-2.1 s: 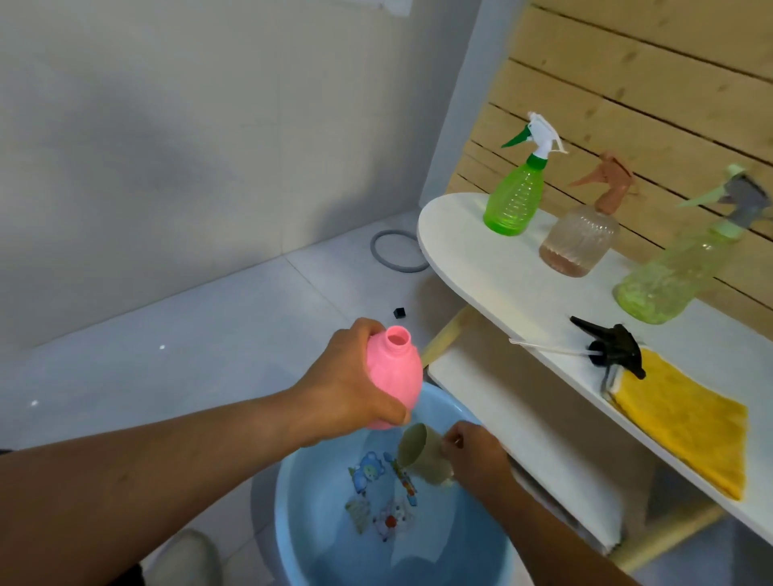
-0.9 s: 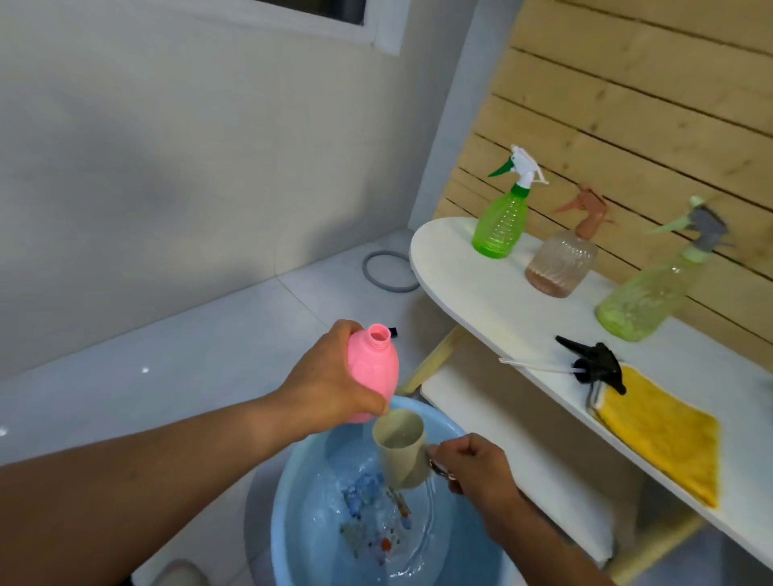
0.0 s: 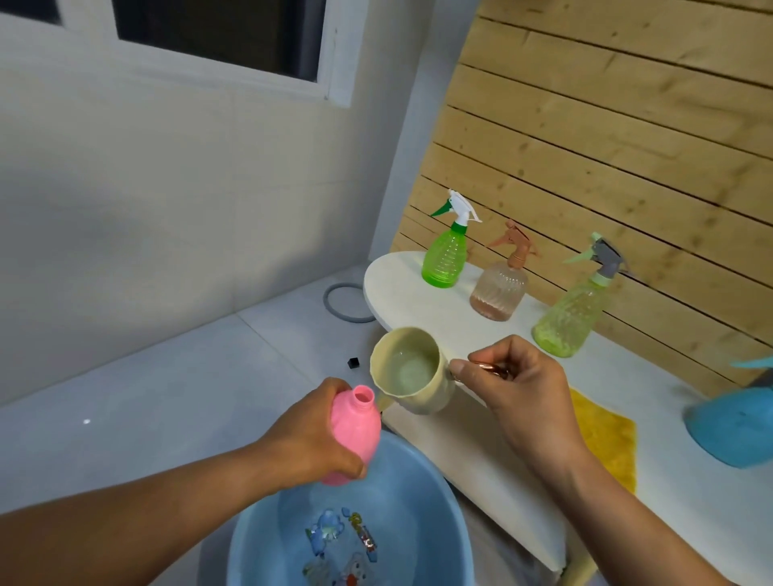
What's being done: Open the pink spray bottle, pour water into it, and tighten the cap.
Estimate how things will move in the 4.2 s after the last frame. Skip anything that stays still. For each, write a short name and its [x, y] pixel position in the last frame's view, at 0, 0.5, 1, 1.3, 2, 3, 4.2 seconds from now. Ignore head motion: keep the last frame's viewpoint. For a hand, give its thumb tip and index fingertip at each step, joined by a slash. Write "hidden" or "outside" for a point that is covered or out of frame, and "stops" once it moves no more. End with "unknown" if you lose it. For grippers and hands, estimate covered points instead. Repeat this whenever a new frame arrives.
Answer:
cream mug with gold ring handle: [412, 370] [414, 369] [416, 368] [416, 364] [418, 352] [405, 387] [345, 509]
right hand: [452, 363]/[473, 368] [450, 364]/[469, 366] [449, 369]/[466, 371] [451, 371]/[466, 371] [449, 369]/[461, 374] [435, 379]/[456, 390] [362, 494]/[356, 490]

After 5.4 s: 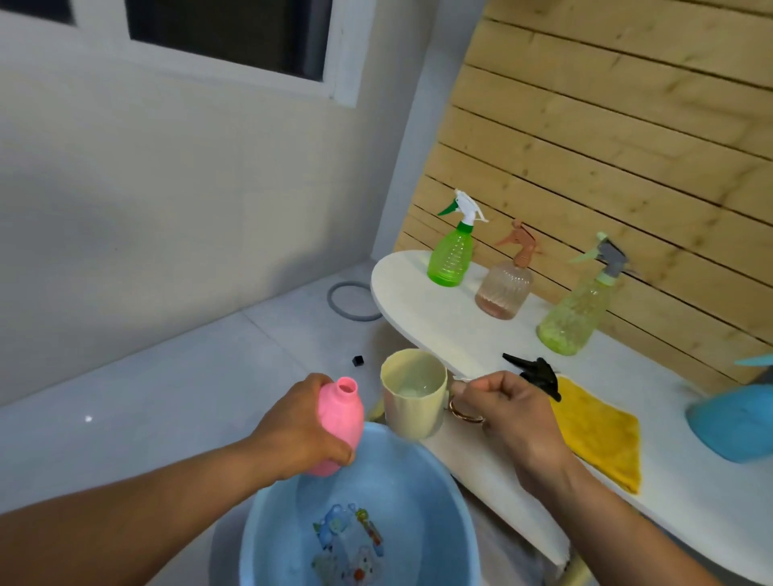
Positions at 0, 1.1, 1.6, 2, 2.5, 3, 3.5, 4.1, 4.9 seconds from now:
pink spray bottle body: [339, 420] [368, 425] [372, 425] [374, 426] [379, 425] [385, 427] [384, 410] [382, 405] [393, 410]
cream mug with gold ring handle: [414, 393] [416, 366] [423, 359] [423, 348] [417, 341] [453, 306] [424, 288] [415, 291] [415, 288]
left hand: [354, 458]/[339, 388] [378, 466]/[368, 390] [381, 467]/[373, 391] [385, 469]/[374, 389] [392, 470]/[382, 391] [401, 474]/[387, 395] [397, 451]/[384, 380] [397, 447]/[383, 376] [407, 452]/[395, 380]
right hand: [454, 385]/[468, 394] [448, 369]/[461, 367] [454, 367]/[467, 367] [453, 361]/[463, 368] [458, 373]/[464, 382] [506, 310]/[499, 327] [462, 288]/[460, 300] [448, 292]/[447, 303] [522, 323]/[530, 339]

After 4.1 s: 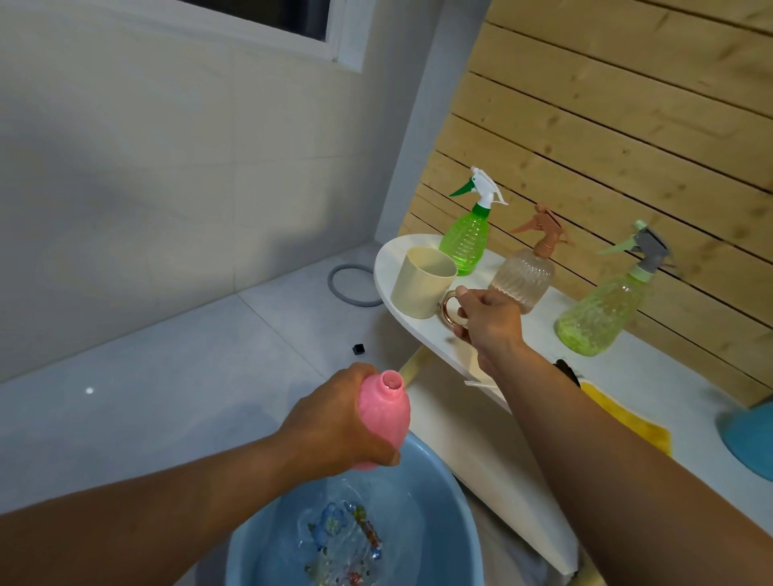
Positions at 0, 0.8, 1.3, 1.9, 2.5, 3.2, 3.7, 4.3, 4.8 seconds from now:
pink spray bottle body: [384, 414] [396, 420] [402, 419] [395, 421] [405, 424] [412, 448] [474, 386] [535, 358] [549, 358]
black spray head with tube: [566, 371] [566, 371] [559, 380] [579, 318] [479, 356] [469, 410] [631, 315] [668, 275] [686, 268]
left hand: [400, 464]/[386, 380] [412, 471]/[399, 385] [423, 476]/[407, 384] [417, 469]/[394, 380] [431, 475]/[409, 385] [436, 501]/[420, 402] [492, 419]/[491, 336] [550, 383]/[553, 320] [564, 349]/[538, 281]
right hand: [462, 285]/[460, 298] [546, 323]/[554, 341] [536, 367]/[563, 393] [541, 311]/[540, 325] [437, 359]/[448, 327] [430, 411]/[423, 386] [498, 332]/[510, 300] [552, 303]/[569, 289] [556, 309]/[579, 282]

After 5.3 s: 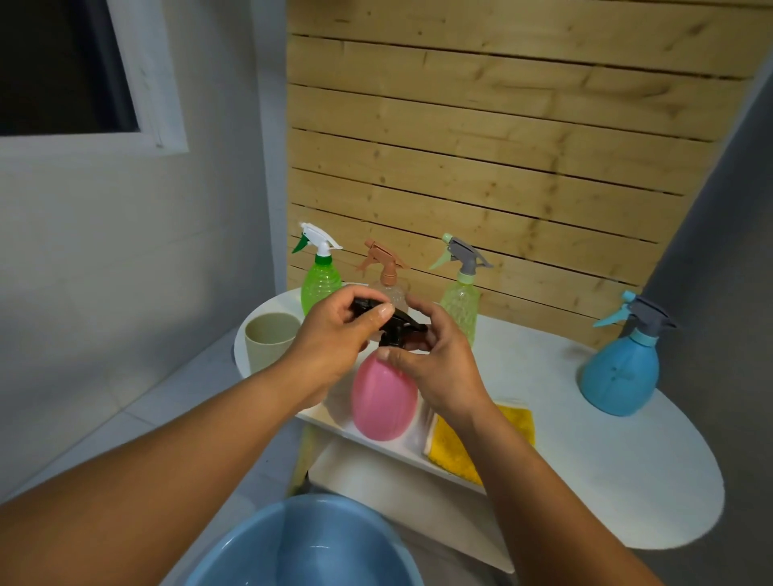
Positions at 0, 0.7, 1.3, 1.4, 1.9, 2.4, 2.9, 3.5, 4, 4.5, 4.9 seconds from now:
pink spray bottle body: [384, 396] [384, 396] [390, 390] [392, 391] [397, 392] [392, 392] [388, 391] [386, 388] [389, 385] [449, 338] [530, 345]
black spray head with tube: [391, 323] [383, 318] [385, 318] [386, 319] [392, 319] [392, 319] [392, 319] [390, 316] [394, 314] [465, 264] [547, 280]
left hand: [387, 311]/[389, 305] [399, 342]/[357, 283] [420, 399]/[379, 346] [415, 405]/[382, 348] [417, 415]/[393, 345] [412, 426]/[390, 349] [418, 420]/[385, 349] [420, 408]/[371, 352] [424, 410]/[383, 358] [470, 354]/[446, 327] [539, 378]/[529, 327]
right hand: [377, 353]/[405, 299] [383, 346]/[390, 341] [384, 345]/[398, 344] [385, 346]/[398, 342] [391, 346]/[397, 332] [387, 346]/[396, 333] [384, 345]/[400, 337] [384, 340]/[400, 337] [392, 335]/[406, 330] [463, 286]/[465, 296] [547, 297]/[545, 294]

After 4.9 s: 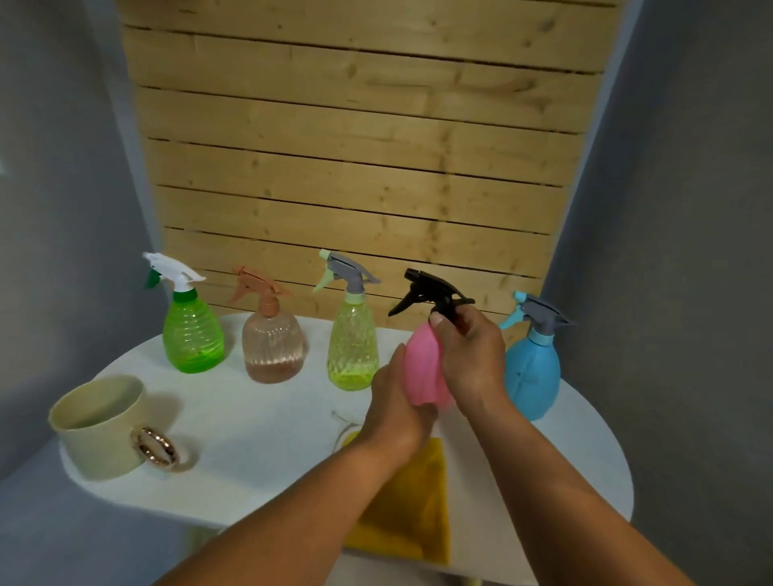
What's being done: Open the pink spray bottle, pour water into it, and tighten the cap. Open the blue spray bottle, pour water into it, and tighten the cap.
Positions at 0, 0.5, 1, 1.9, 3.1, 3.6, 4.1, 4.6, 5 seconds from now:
pink spray bottle body: [426, 367] [436, 365] [434, 365] [468, 344] [437, 373] stops
black spray head with tube: [431, 294] [445, 300] stops
blue spray bottle body: [531, 377] [531, 377] [531, 377] [531, 377] [319, 405] [137, 553] outside outside outside
grey and blue spray head with tube: [537, 314] [537, 314] [537, 314] [537, 314] [348, 296] [208, 432] [175, 511] [196, 487] [208, 482]
left hand: [441, 401]/[424, 347] [460, 386]/[456, 358] [459, 388]/[454, 359] [483, 350]/[468, 295] [346, 498]/[298, 357] outside/[59, 528] outside outside outside
right hand: [438, 310]/[437, 306] [448, 315]/[449, 312] [446, 316]/[449, 313] [544, 285]/[537, 268] [341, 307]/[347, 309] [198, 434]/[207, 440] [112, 578]/[169, 555] [149, 548]/[177, 499] [162, 526]/[189, 490]

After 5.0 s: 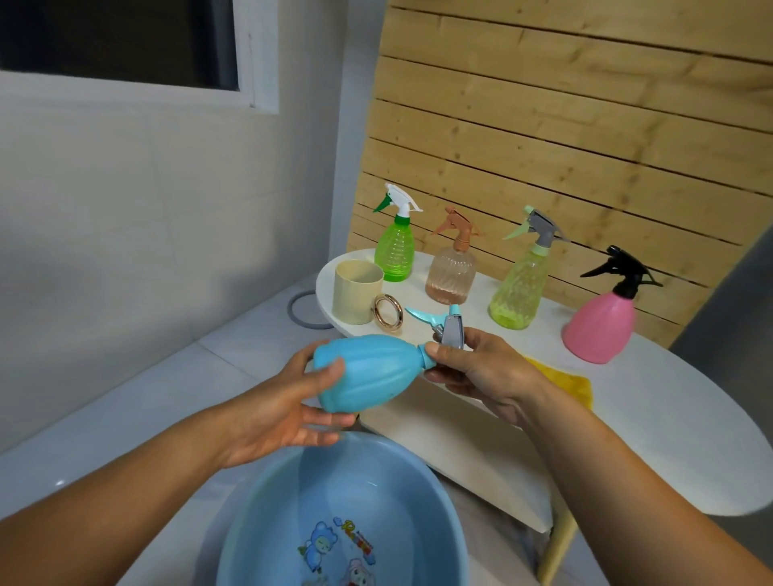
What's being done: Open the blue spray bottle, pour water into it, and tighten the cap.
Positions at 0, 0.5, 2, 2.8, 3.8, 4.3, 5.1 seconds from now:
cream mug with gold ring handle: [358, 291] [358, 291] [358, 287] [357, 310] [371, 506] [376, 506] [333, 501]
blue spray bottle body: [366, 372] [358, 366] [345, 368] [308, 409] [295, 494] [295, 489] [281, 487]
grey and blue spray head with tube: [448, 331] [460, 324] [493, 359] stops
left hand: [354, 368]/[350, 352] [330, 335]/[349, 366] [343, 400]/[340, 360] [320, 462]/[304, 377] [298, 551]/[296, 458] [298, 534]/[295, 452] [280, 539]/[275, 453]
right hand: [423, 344]/[429, 335] [438, 339]/[442, 318] [391, 291]/[396, 309] [402, 293]/[415, 321] [391, 498]/[397, 518] [385, 515]/[380, 508] [358, 490]/[360, 514]

